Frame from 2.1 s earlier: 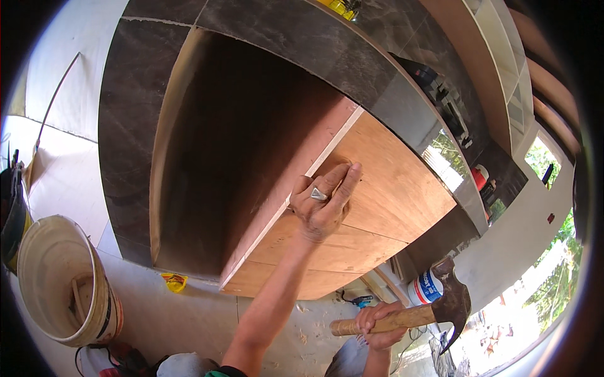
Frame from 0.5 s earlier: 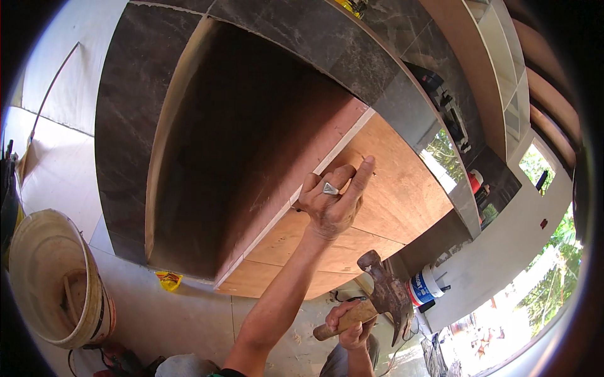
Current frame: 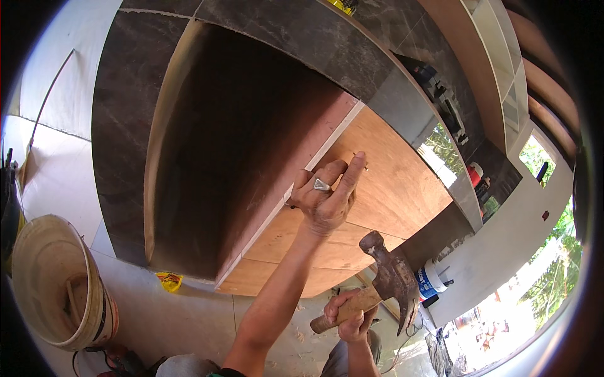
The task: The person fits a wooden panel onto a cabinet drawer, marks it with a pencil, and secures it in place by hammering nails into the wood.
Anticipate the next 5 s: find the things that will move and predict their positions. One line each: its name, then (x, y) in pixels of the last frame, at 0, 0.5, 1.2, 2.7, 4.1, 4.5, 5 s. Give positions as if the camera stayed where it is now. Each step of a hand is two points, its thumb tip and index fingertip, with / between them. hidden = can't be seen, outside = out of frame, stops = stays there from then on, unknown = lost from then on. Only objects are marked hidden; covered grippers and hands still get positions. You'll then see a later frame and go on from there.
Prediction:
claw hammer with wooden handle: (375, 294) (376, 298) (417, 299) (378, 251) (400, 282) (399, 294) (399, 326)
small metal nail: (364, 167) (367, 165) (363, 164) (355, 152) stops
left hand: (355, 168)/(364, 154) (357, 166)/(366, 154) (352, 161)/(358, 151) (311, 165)/(307, 151) (299, 175)/(293, 154) (298, 175)/(295, 155) (303, 175)/(294, 159)
right hand: (358, 317)/(338, 301) (359, 322)/(338, 303) (394, 318)/(356, 275) (367, 275)/(323, 271) (338, 272)/(316, 279) (348, 293)/(311, 279) (340, 277)/(320, 275)

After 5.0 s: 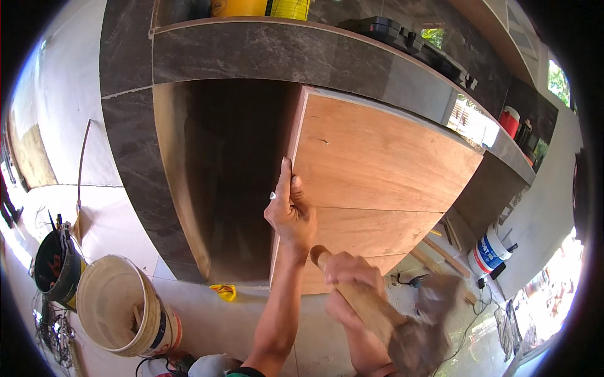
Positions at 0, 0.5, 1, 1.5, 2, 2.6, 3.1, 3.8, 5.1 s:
claw hammer with wooden handle: (389, 322) (376, 275) (318, 329) (305, 350) (320, 343) (320, 343) (320, 343) (320, 343) hidden
wooden drawer with plywood front panel: (380, 160) (380, 160) (380, 160) (380, 160) (380, 160) (385, 173) (389, 172) (394, 173) (405, 171)
left hand: (298, 175)/(289, 162) (294, 172)/(286, 159) (385, 143)/(386, 110) (402, 147)/(395, 113) (303, 178)/(284, 173) (310, 184)/(285, 191) (308, 187)/(285, 189) (303, 171)/(275, 182) (311, 184)/(276, 182)
right hand: (339, 268)/(332, 267) (359, 305)/(343, 261) (315, 341)/(327, 339) (304, 349)/(310, 345) (454, 192)/(451, 190) (455, 190)/(455, 203) (457, 192)/(457, 196) (446, 183)/(453, 195) (455, 183)/(458, 196)

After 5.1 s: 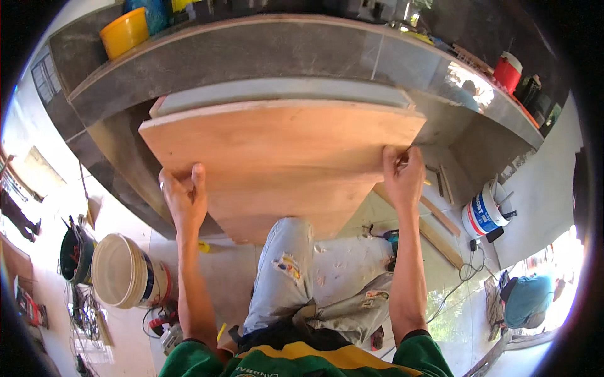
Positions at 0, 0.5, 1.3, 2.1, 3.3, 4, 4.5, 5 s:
claw hammer with wooden handle: (264, 296) (264, 296) (264, 296) (264, 296) (264, 296) (264, 296) (259, 300) (264, 315)
wooden drawer with plywood front panel: (288, 141) (293, 144) (291, 155) (288, 204) (214, 316) (215, 214) (213, 208) (258, 217)
left hand: (200, 168)/(181, 168) (182, 142)/(176, 150) (166, 167)/(171, 170) (142, 234)/(131, 225) (110, 255)/(108, 232) (85, 223)/(100, 223) (85, 207)/(78, 183) (96, 236)/(118, 200)
right hand: (387, 144)/(399, 158) (392, 114)/(402, 128) (425, 127)/(413, 146) (460, 188)/(442, 183) (392, 214)/(398, 223) (333, 269)/(340, 271) (269, 312)/(275, 298) (285, 312)/(289, 306)

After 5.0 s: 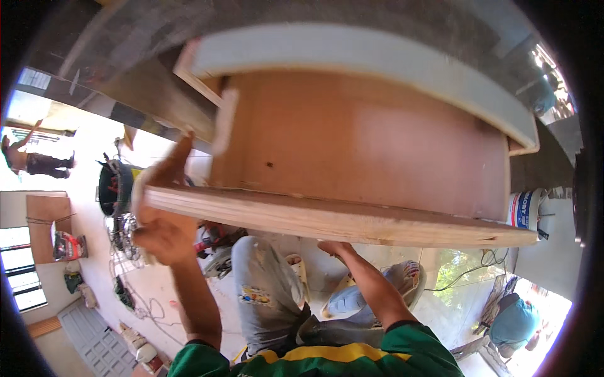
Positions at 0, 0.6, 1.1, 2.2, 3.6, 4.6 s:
claw hammer with wooden handle: (303, 255) (318, 314) (214, 258) (229, 267) (247, 269) (245, 269)
wooden drawer with plywood front panel: (344, 219) (375, 213) (375, 213) (373, 210) (374, 217) (367, 216)
left hand: (134, 227)/(151, 174) (161, 233)/(188, 221) (222, 219)/(221, 188) (236, 202)/(228, 176) (223, 199)/(250, 188) (249, 216)/(251, 188)
right hand: (322, 241)/(326, 234) (307, 328)/(308, 323) (247, 284)/(244, 289) (218, 293)/(238, 285) (238, 286)/(248, 292) (242, 275)/(251, 275)

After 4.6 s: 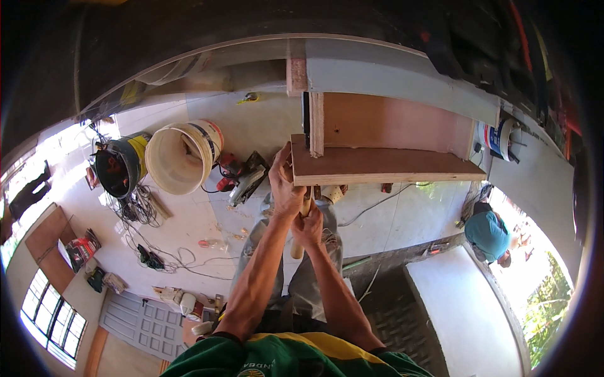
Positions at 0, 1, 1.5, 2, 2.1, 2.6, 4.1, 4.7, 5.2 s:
claw hammer with wooden handle: (306, 205) (325, 228) (326, 236) (329, 227) (333, 224) (364, 179) (363, 165) stops
wooden drawer with plywood front panel: (389, 166) (386, 160) (386, 160) (386, 160) (386, 160) (386, 160) (379, 158) (459, 132) (370, 146)
small metal nail: hidden hidden hidden hidden (309, 204) (286, 165) hidden hidden hidden
left hand: (310, 172)/(293, 141) (279, 175)/(278, 140) (318, 215)/(319, 208) (319, 220)/(319, 214) (308, 214)/(307, 206) (278, 170)/(280, 164) (281, 111)/(247, 85) unknown
right hand: (292, 205)/(297, 203) (312, 240)/(317, 236) (318, 248)/(325, 246) (322, 242)/(328, 244) (328, 236)/(336, 238) (368, 192)/(374, 185) (472, 157)/(489, 153) (483, 155)/(498, 143) (483, 158)/(492, 144)

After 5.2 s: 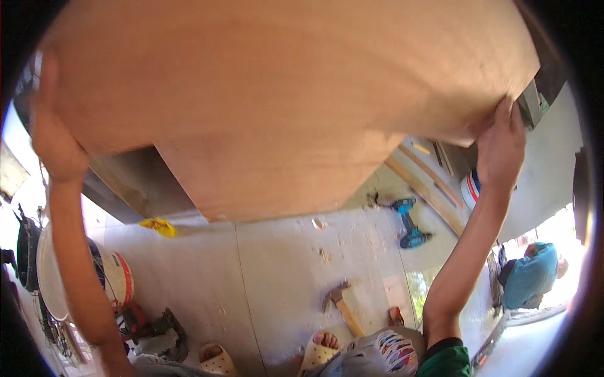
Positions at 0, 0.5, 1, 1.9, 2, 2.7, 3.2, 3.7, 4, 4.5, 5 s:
wooden drawer with plywood front panel: (283, 61) outside outside (337, 4) outside (323, 5) (331, 3) outside (306, 9) (279, 64) (437, 38)
left hand: (63, 92)/(65, 67) (127, 20)/(135, 27) outside/(139, 10) (188, 103)/(132, 47) (180, 99)/(125, 47) (188, 95)/(141, 43) (191, 94)/(148, 38) (191, 86)/(143, 42) (187, 77)/(141, 38) (185, 73)/(130, 33) (347, 30)/outside
right hand: (506, 97)/(496, 89) (451, 56)/(440, 63) (464, 34)/(448, 43) (434, 81)/(440, 76) (407, 93)/(444, 78) (409, 102)/(431, 80) (411, 101)/(425, 79) (413, 99)/(430, 80) (416, 90)/(426, 74) (444, 73)/(448, 76) (461, 60)/(467, 69)

